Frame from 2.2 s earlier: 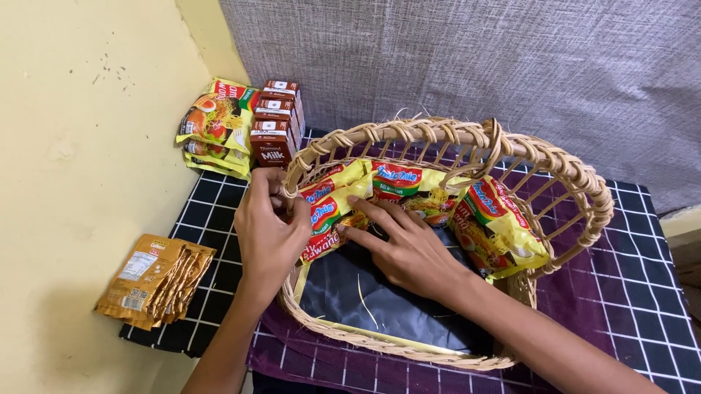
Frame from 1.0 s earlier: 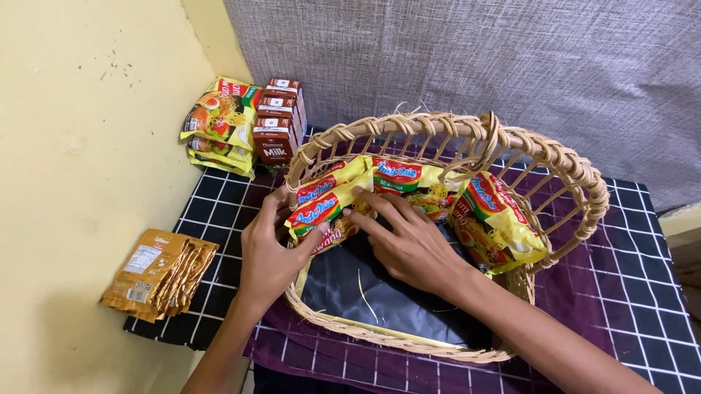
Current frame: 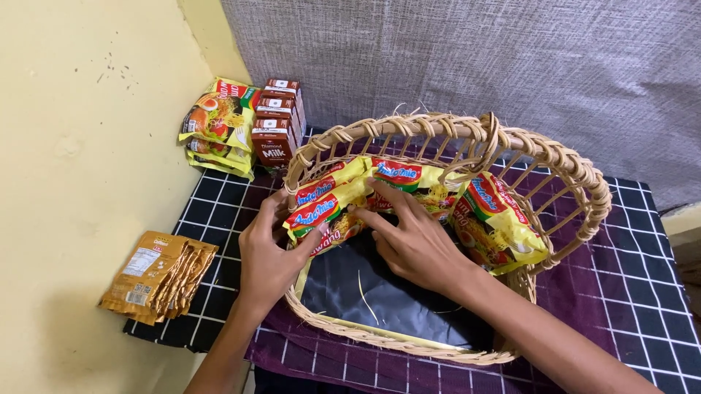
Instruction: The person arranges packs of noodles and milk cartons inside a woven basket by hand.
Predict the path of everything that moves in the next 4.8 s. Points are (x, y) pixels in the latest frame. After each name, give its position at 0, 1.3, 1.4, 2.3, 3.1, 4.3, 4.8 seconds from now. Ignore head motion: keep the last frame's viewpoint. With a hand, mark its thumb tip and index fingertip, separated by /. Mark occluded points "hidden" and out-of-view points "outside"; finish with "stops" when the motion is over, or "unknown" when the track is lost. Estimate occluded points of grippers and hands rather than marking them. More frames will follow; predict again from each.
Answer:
left hand: (325, 230)/(290, 195) (324, 231)/(290, 194) (323, 230)/(290, 196) (322, 227)/(290, 194) (328, 243)/(295, 202) (331, 244)/(299, 198) (331, 233)/(294, 197)
right hand: (377, 230)/(350, 212) (385, 228)/(348, 200) (384, 227)/(348, 198) (361, 247)/(347, 241) (375, 243)/(349, 234) (377, 241)/(353, 228) (374, 244)/(357, 237)

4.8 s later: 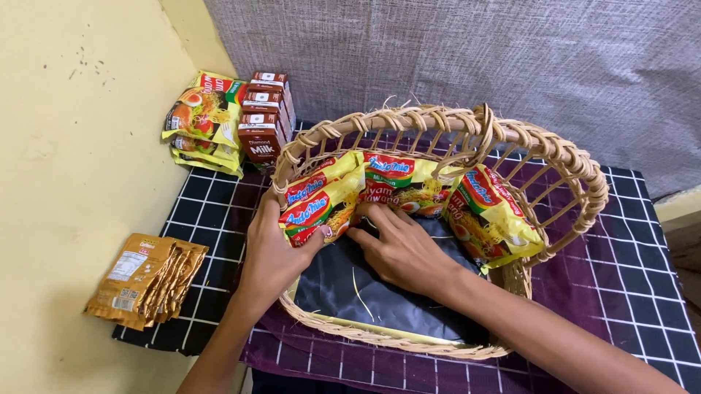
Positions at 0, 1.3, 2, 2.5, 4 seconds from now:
left hand: (323, 230)/(284, 194) (324, 230)/(286, 196) (325, 230)/(289, 195) (326, 229)/(289, 195) (298, 231)/(264, 200)
right hand: (367, 241)/(350, 234) (362, 238)/(341, 220) (372, 229)/(346, 210) (375, 232)/(347, 217) (373, 243)/(347, 227)

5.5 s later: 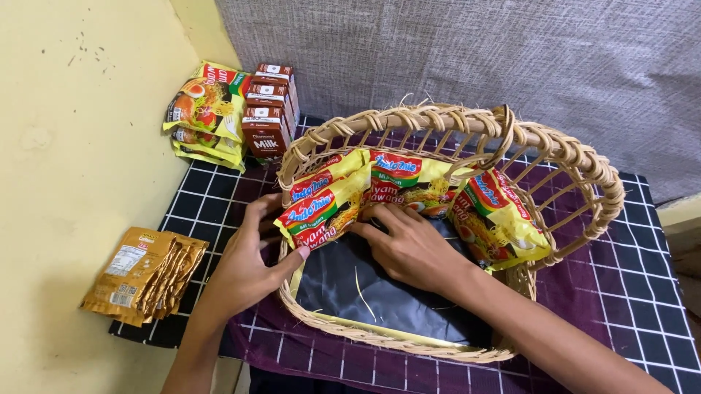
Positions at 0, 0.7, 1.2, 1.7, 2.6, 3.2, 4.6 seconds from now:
left hand: (308, 250)/(283, 200) (335, 243)/(302, 196) (331, 236)/(303, 198) (329, 235)/(303, 200) (329, 237)/(300, 196) stops
right hand: (374, 241)/(351, 224) (375, 237)/(353, 228) (380, 237)/(354, 227) (380, 238)/(354, 227) (381, 237)/(354, 227) (381, 237)/(339, 226) (371, 237)/(338, 233)

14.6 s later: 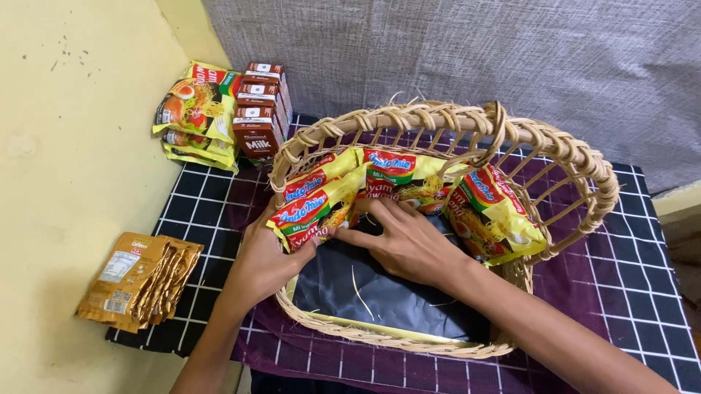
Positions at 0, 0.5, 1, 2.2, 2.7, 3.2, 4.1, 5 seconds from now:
left hand: (320, 239)/(293, 198) (321, 240)/(294, 200) (323, 241)/(296, 200) (279, 239)/(270, 223) (292, 247)/(272, 229) (281, 246)/(266, 232) (280, 245)/(268, 234) (278, 248)/(267, 237)
right hand: (375, 240)/(337, 231) (373, 233)/(337, 231) (373, 234)/(337, 229) (372, 230)/(343, 222) (372, 224)/(337, 212) (375, 214)/(341, 190) (369, 218)/(335, 199) (374, 213)/(341, 190)

